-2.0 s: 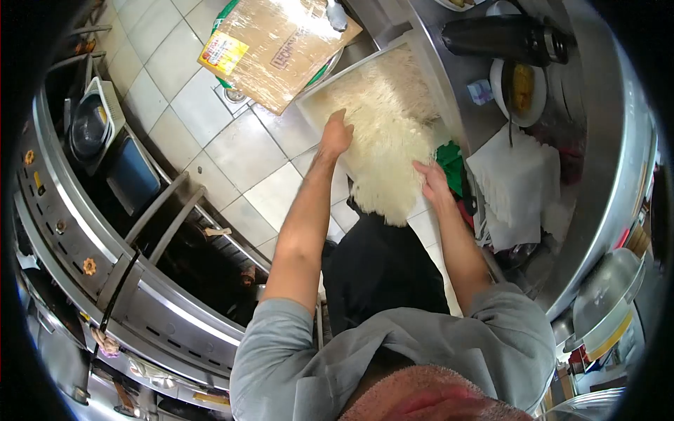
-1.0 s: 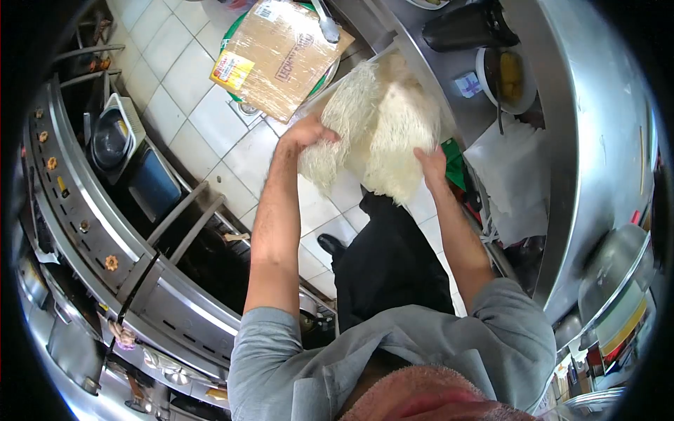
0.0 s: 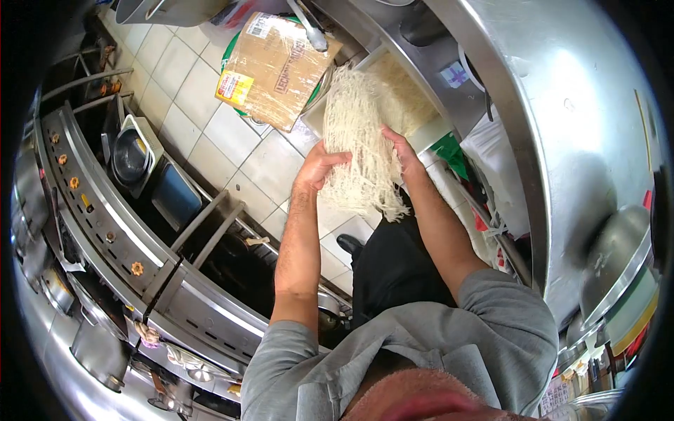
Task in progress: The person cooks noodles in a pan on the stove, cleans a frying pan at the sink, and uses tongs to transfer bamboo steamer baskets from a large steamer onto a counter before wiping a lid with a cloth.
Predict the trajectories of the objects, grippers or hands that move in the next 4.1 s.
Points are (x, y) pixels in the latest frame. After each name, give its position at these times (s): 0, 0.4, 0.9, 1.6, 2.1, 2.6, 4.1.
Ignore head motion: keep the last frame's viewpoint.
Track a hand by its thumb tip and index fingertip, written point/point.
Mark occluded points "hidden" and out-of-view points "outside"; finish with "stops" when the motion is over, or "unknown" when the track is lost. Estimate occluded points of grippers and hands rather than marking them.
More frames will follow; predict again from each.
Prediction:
long bundle of white dried noodles: (350, 142) (359, 137) (341, 129) (294, 164) (265, 328) outside outside
clump of pale dried noodles: (379, 153) (382, 144) (381, 145) (377, 121) stops
left hand: (353, 153)/(352, 132) (362, 132)/(362, 122) (347, 139)/(344, 125) (307, 191)/(298, 173) (296, 343)/(272, 317) outside outside
right hand: (383, 121)/(365, 127) (379, 124)/(377, 114) (385, 123)/(391, 109) (401, 106)/(420, 106) (362, 178)/(362, 165) (355, 382)/(348, 371) (326, 415)/(325, 413)

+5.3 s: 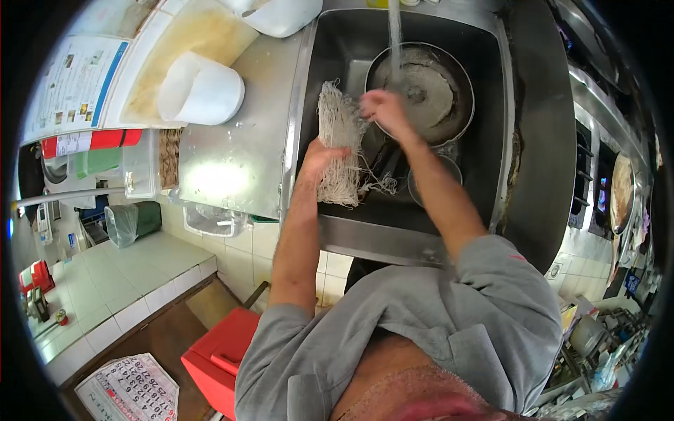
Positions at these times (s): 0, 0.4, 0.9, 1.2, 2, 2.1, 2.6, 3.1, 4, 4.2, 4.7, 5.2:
long bundle of white dried noodles: (340, 142) (340, 143) (347, 136) (351, 146) (346, 194) (369, 227) (545, 391) (580, 350) (636, 263) (640, 260) (648, 244) (651, 235)
left hand: (349, 149)/(343, 131) (351, 148)/(347, 133) (357, 135)/(355, 125) (358, 143)/(358, 136) (352, 188)/(361, 180) (378, 231)/(387, 209) (549, 383)/(563, 368) (579, 358)/(587, 348) (637, 281)/(650, 251) (636, 265)/(650, 252) (641, 278)/(653, 257) unknown
right hand: (365, 100)/(361, 96) (356, 117)/(353, 121) (376, 137)/(373, 137) (390, 111)/(388, 113) (397, 209)/(395, 202) (425, 261)/(421, 247) (523, 420)/(541, 396) (558, 374)/(570, 362) (641, 261)/(640, 264) (646, 251)/(646, 255) (654, 226)/(652, 217) unknown

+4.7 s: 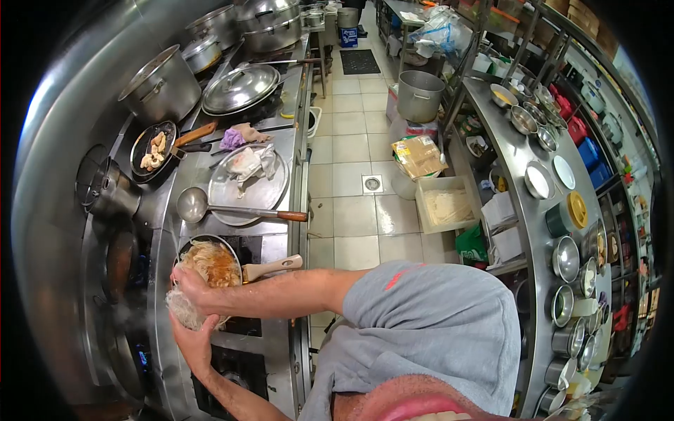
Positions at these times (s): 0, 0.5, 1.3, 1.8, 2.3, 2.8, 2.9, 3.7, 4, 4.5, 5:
long bundle of white dried noodles: (185, 305) (174, 320) (165, 325) (161, 329) (169, 333) (181, 328) (180, 333) (182, 330) (186, 329) (192, 313) (196, 285)
long metal ladle with wooden grip: (237, 209) (237, 209) (238, 206) (220, 228) (220, 258) (231, 233) (233, 231) (234, 233) (231, 249) (246, 263) (255, 246)
left hand: (215, 314)/(181, 294) (172, 309)/(161, 301) (140, 318)/(137, 310) (146, 326)/(143, 316) (148, 340)/(150, 327) (160, 344)/(168, 329) (160, 352)/(166, 337) (168, 347)/(171, 330) (175, 339)/(177, 325) (184, 325)/(183, 311) (194, 291)/(188, 280)
right hand: (172, 265)/(169, 276) (155, 292)/(151, 291) (276, 213)/(270, 203) (271, 225)/(256, 218) (257, 204)/(234, 230) (276, 176)/(255, 198) (278, 178)/(258, 197) (290, 189)/(265, 201) (307, 233)/(275, 229) (321, 267)/(292, 255) (323, 261)/(303, 252)

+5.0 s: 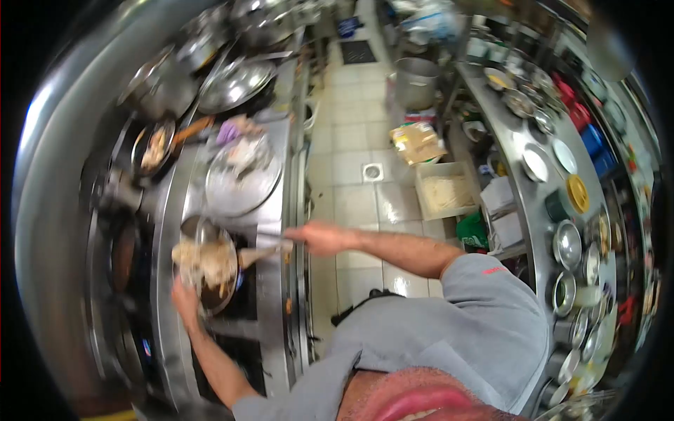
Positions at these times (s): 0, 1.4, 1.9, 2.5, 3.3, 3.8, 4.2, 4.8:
long bundle of white dried noodles: (193, 272) (198, 288) (198, 273) (204, 289) (208, 274) (194, 287) (194, 293) (198, 288)
long metal ladle with wooden grip: (247, 232) (217, 257) (239, 227) (240, 261) (213, 256) (208, 281) (216, 280) (228, 255)
left hand: (191, 277)/(185, 266) (212, 276)/(207, 272) (213, 245)/(206, 239) (214, 319)/(208, 304) (221, 291)/(218, 288) (205, 315)/(201, 311) (237, 337)/(232, 336) (292, 329)/(285, 327)
right hand: (311, 243)/(291, 236) (287, 248)/(262, 244) (309, 258)/(292, 237) (323, 272)/(300, 255) (278, 251)/(251, 249) (275, 259)/(247, 264) (298, 265)/(268, 264) (302, 258)/(277, 250)

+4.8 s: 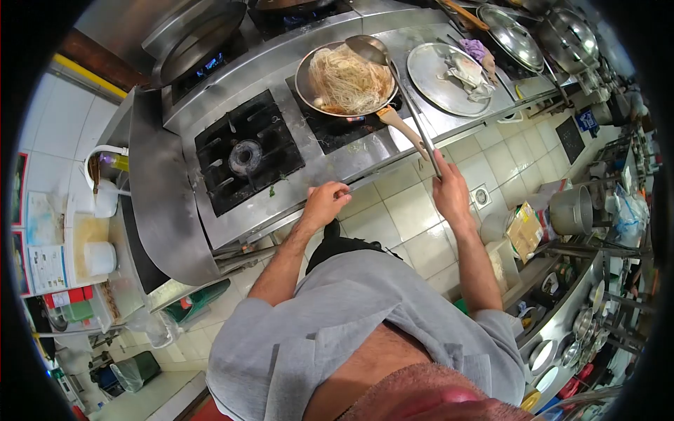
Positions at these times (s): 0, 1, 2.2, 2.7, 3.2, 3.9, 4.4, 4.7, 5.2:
long bundle of white dried noodles: (348, 80) (349, 80) (372, 85) (365, 87) (369, 72) (395, 64) (390, 74) (387, 76) (395, 65)
long metal ladle with wooden grip: (404, 100) (386, 82) (415, 103) (418, 90) (418, 100) (418, 93) (410, 60) (411, 61) (445, 55)
left hand: (349, 197)/(346, 189) (391, 184)/(389, 179) (413, 148)/(407, 151) (408, 159)/(403, 154) (416, 161)/(398, 150) (439, 162)/(443, 141) (468, 106)/(466, 94) (466, 85)/(458, 73) (469, 71)/(468, 53)
right hand: (440, 180)/(437, 151) (450, 126)/(431, 106) (472, 159)/(464, 135) (472, 150)/(462, 124) (486, 144)/(473, 124) (481, 116)/(466, 99) (479, 91)/(463, 73) (475, 82)/(458, 68) (498, 90)/(486, 72)

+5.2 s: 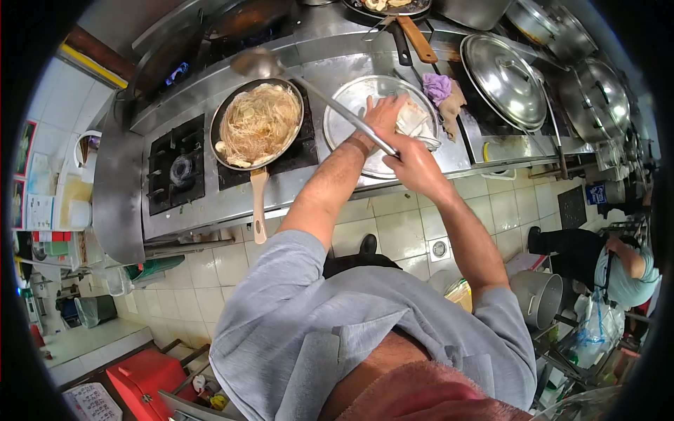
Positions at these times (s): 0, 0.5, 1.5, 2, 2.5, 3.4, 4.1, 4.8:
long metal ladle with wooden grip: (329, 103) (417, 118) (306, 124) (377, 110) (380, 117) (380, 117) hidden hidden
flat round metal lid: (379, 126) (371, 135) (212, 180) (245, 130) (253, 123) (233, 136) hidden hidden
stained white cloth: (414, 122) (399, 131) (225, 157) (260, 108) (268, 101) (241, 122) hidden hidden
left hand: (398, 118)/(403, 94) (385, 127)/(394, 120) (205, 173)/(211, 152) (241, 119)/(245, 106) (251, 112)/(253, 98) (163, 289)/(154, 284) (162, 333)/(164, 330) (154, 348)/(157, 348)
right hand: (391, 157)/(377, 129) (466, 211)/(465, 180) (359, 182)/(349, 157) (411, 171)/(405, 151) (446, 254)/(456, 242) (265, 262)/(256, 253) (89, 225)/(90, 225) (119, 125)/(124, 119)

